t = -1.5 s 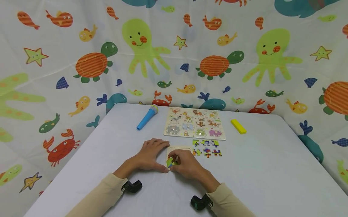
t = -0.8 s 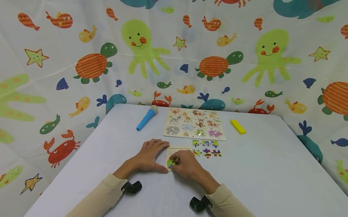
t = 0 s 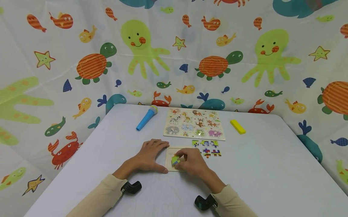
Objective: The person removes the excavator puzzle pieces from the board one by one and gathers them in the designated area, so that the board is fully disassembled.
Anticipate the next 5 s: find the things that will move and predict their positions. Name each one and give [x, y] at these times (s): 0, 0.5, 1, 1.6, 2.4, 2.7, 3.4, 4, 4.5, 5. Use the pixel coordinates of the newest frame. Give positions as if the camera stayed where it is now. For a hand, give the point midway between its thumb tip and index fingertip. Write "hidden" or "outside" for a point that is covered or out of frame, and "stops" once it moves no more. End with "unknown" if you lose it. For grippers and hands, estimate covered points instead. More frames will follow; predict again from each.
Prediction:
green and blue corner puzzle piece: [176, 161] [179, 160] [185, 159] [191, 158] [196, 161] [197, 162] [196, 163] hidden hidden hidden
right hand: [172, 162] [176, 162] [182, 161] [188, 161] [193, 164] [194, 165] [194, 165] [186, 159] [180, 162] [178, 163]

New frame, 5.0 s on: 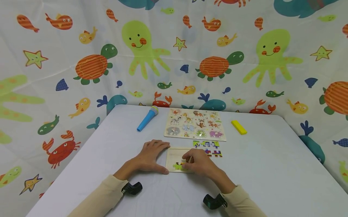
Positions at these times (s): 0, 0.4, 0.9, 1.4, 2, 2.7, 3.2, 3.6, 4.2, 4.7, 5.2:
lime green edge puzzle piece: [178, 166] [178, 166] [178, 166] [179, 167] [179, 166] [178, 166] [178, 166] [178, 167] [180, 164] [184, 162] [188, 157]
right hand: [179, 164] [179, 165] [179, 167] [179, 168] [180, 167] [179, 167] [178, 167] [178, 166] [180, 163] [184, 161] [188, 157]

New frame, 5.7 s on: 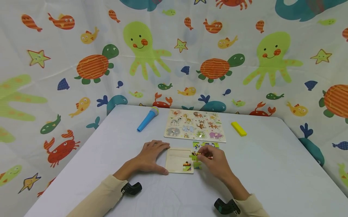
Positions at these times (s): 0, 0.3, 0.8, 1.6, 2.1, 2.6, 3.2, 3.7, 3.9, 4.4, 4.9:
lime green edge puzzle piece: [195, 157] [196, 157] [199, 156] [203, 157] [205, 160] [207, 164] stops
right hand: [195, 156] [197, 155] [201, 154] [204, 155] [205, 158] [207, 161] [208, 164] [208, 166] stops

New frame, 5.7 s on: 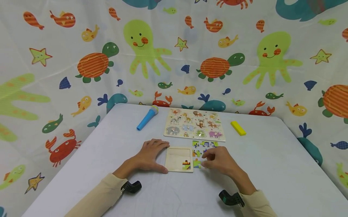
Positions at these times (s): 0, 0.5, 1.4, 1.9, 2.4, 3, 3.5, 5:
green and orange corner puzzle piece: [186, 165] [186, 165] [186, 166] [186, 165] [186, 165] [186, 165] [186, 165] [200, 157]
right hand: [199, 163] [191, 161] [185, 170] [185, 170] [185, 168] [185, 166] [185, 165] [199, 155]

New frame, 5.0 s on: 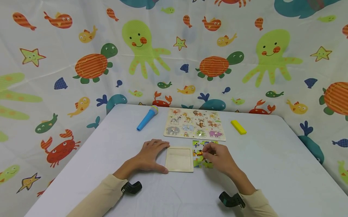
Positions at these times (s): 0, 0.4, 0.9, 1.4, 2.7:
green and orange corner puzzle piece: [200, 156] [207, 154] [211, 156] [216, 156] hidden
right hand: [200, 155] [206, 153] [212, 153] [215, 154] unknown

